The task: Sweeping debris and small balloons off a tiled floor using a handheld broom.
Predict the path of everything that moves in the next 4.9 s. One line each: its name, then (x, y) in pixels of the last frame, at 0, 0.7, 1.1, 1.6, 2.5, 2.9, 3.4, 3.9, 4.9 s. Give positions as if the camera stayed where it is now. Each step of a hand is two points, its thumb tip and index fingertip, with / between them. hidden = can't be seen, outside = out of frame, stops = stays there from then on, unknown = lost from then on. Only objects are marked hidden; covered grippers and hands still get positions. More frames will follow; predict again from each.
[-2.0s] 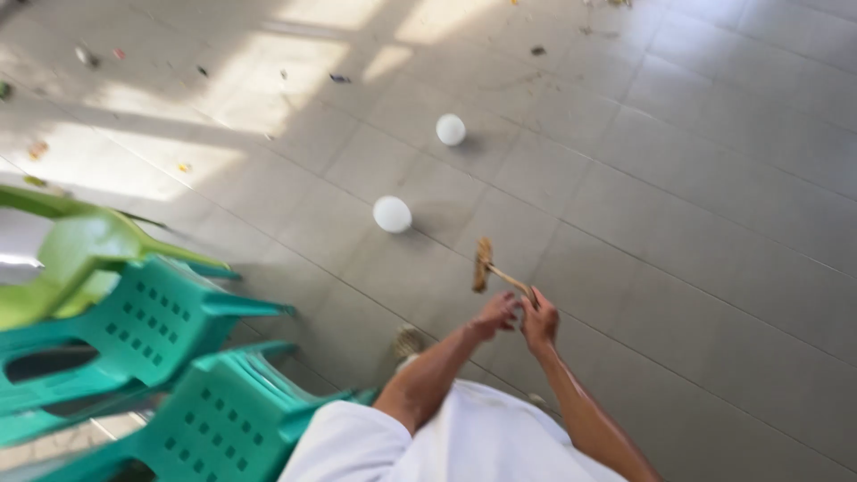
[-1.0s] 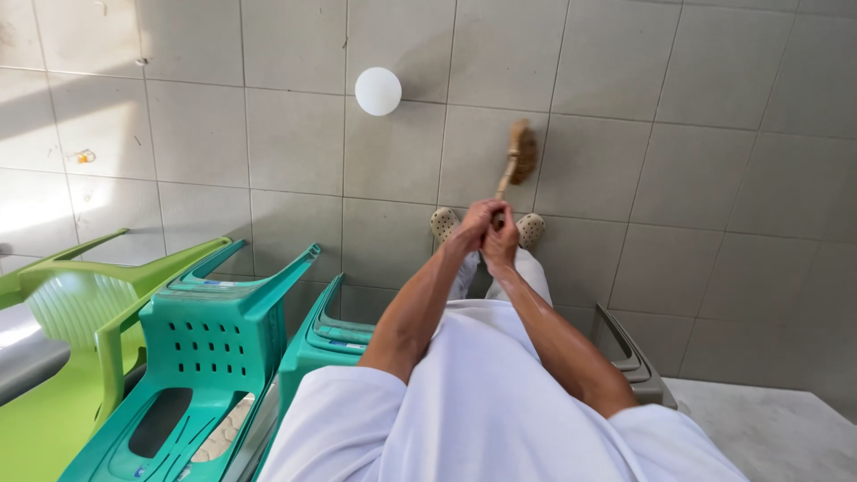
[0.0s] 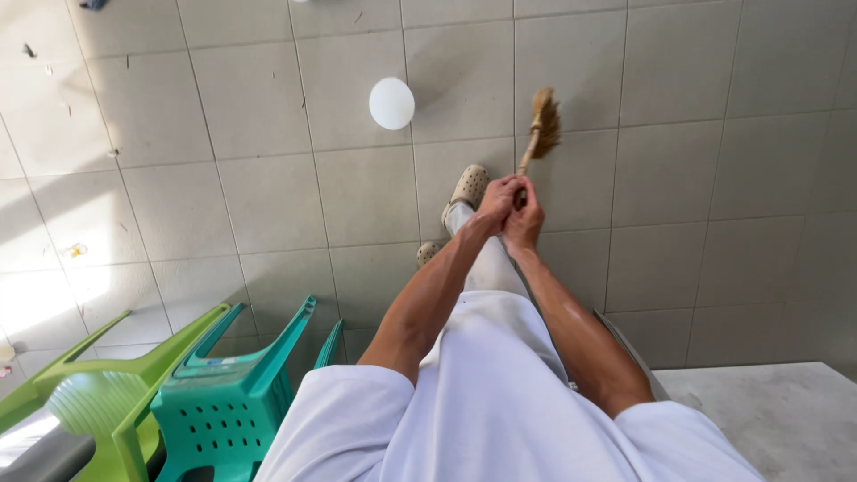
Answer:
straw broom with wooden handle: (533, 142) (435, 98) (561, 45) outside outside outside outside outside outside
larger white balloon: (391, 103) outside (75, 116) stops
left hand: (517, 175)/(523, 180) (526, 126)/(529, 136) (539, 86)/(547, 91) (454, 31)/(447, 29) outside outside outside outside outside
right hand: (506, 193)/(518, 175) (523, 131)/(525, 117) (522, 90)/(533, 72) (438, 32)/(440, 16) outside outside outside outside outside

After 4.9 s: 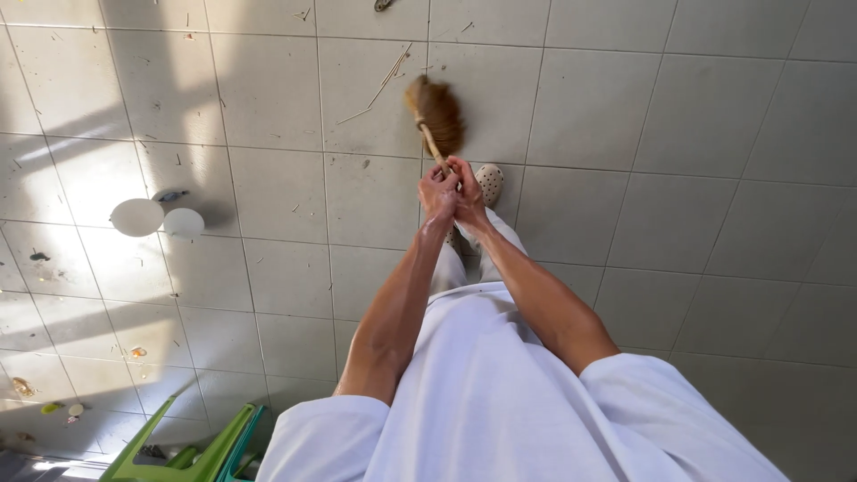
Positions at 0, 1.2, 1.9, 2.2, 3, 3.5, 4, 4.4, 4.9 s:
straw broom with wooden handle: (428, 134) (423, 8) outside outside outside outside outside outside outside
left hand: (457, 173)/(449, 163) (464, 53)/(446, 40) outside outside outside outside outside outside outside
right hand: (438, 185)/(449, 158) (449, 35)/(441, 28) outside outside outside outside outside outside outside

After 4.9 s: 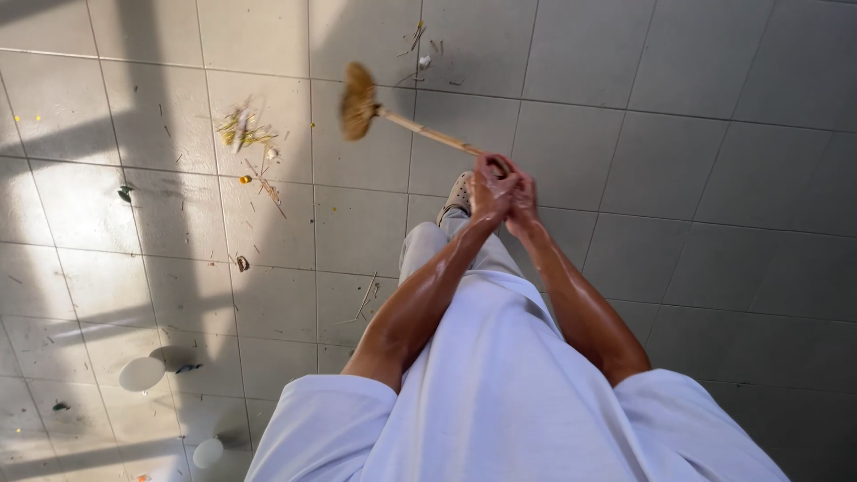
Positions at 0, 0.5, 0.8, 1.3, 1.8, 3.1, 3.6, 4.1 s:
straw broom with wooden handle: (395, 118) (512, 58) (382, 59) outside outside outside outside outside
clump of gold tinsel: (244, 130) (227, 133) stops
left hand: (515, 174)/(498, 159) (523, 114)/(514, 101) (454, 97)/(441, 90) (559, 43)/(543, 30) (467, 26)/(457, 16) outside outside outside
right hand: (503, 169)/(497, 154) (506, 112)/(512, 94) (434, 104)/(436, 85) (545, 44)/(548, 25) (449, 17)/outside outside outside outside

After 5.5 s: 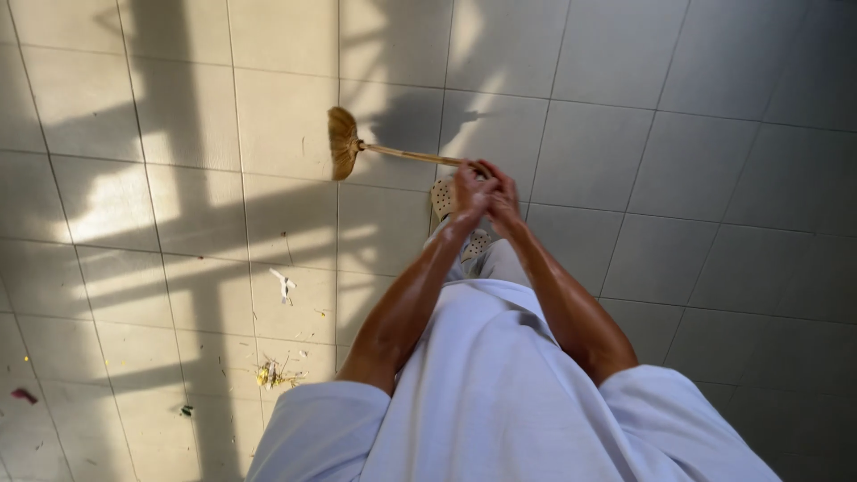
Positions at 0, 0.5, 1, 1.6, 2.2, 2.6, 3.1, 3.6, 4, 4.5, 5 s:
straw broom with wooden handle: (379, 150) (552, 42) (372, 79) outside outside outside outside outside outside outside outside
left hand: (495, 177)/(480, 163) (556, 120)/(546, 98) (480, 95)/(461, 90) outside outside outside outside outside outside outside outside
right hand: (476, 176)/(476, 159) (525, 117)/(550, 89) (457, 104)/(458, 84) outside outside outside outside outside outside outside outside

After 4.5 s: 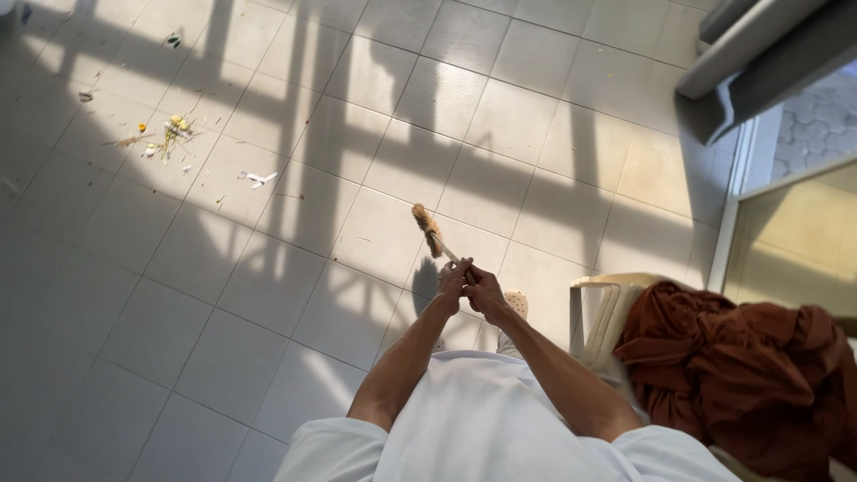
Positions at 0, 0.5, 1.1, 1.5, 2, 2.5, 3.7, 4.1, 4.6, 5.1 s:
straw broom with wooden handle: (439, 244) (409, 269) (433, 351) (457, 362) (466, 271) (424, 284) (353, 310) (341, 261) (300, 255) (284, 251)
left hand: (469, 260)/(460, 264) (454, 256)/(443, 262) (465, 311)/(459, 319) (487, 314)/(466, 339) (510, 254)/(506, 255) (475, 277)/(470, 281) (410, 278)/(404, 282) (386, 236)/(385, 239) (351, 255)/(346, 256) (327, 221)/(325, 226)
right hand: (459, 290)/(455, 269) (458, 283)/(447, 276) (477, 331)/(455, 326) (497, 333)/(479, 333) (520, 272)/(502, 258) (490, 294)/(461, 282) (422, 292)/(398, 283) (398, 251)/(387, 250) (367, 260)/(339, 257) (333, 233)/(321, 227)

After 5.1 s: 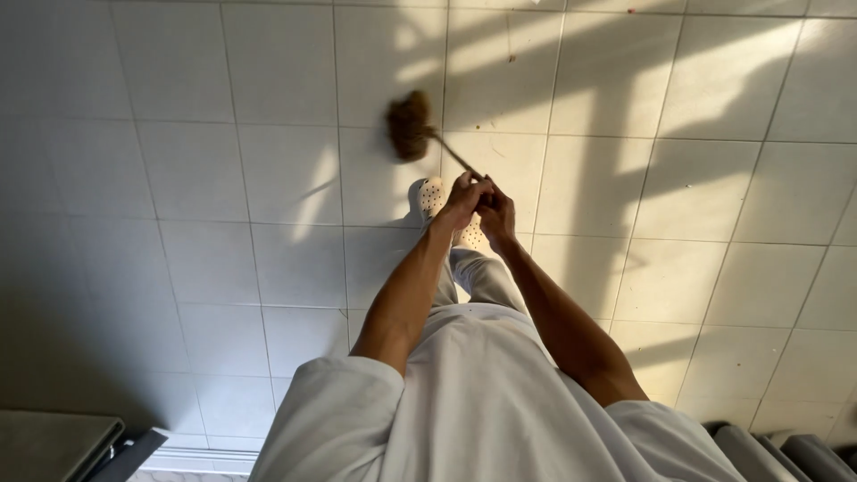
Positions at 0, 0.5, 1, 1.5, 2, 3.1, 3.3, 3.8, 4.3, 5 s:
straw broom with wooden handle: (435, 137) (440, 72) (401, 32) outside outside outside outside outside outside outside
left hand: (490, 179)/(483, 173) (448, 150)/(450, 143) (480, 72)/(468, 72) outside outside outside outside outside outside outside
right hand: (477, 200)/(480, 173) (446, 174)/(449, 128) (464, 102)/(463, 82) (523, 28)/outside outside outside outside outside outside outside

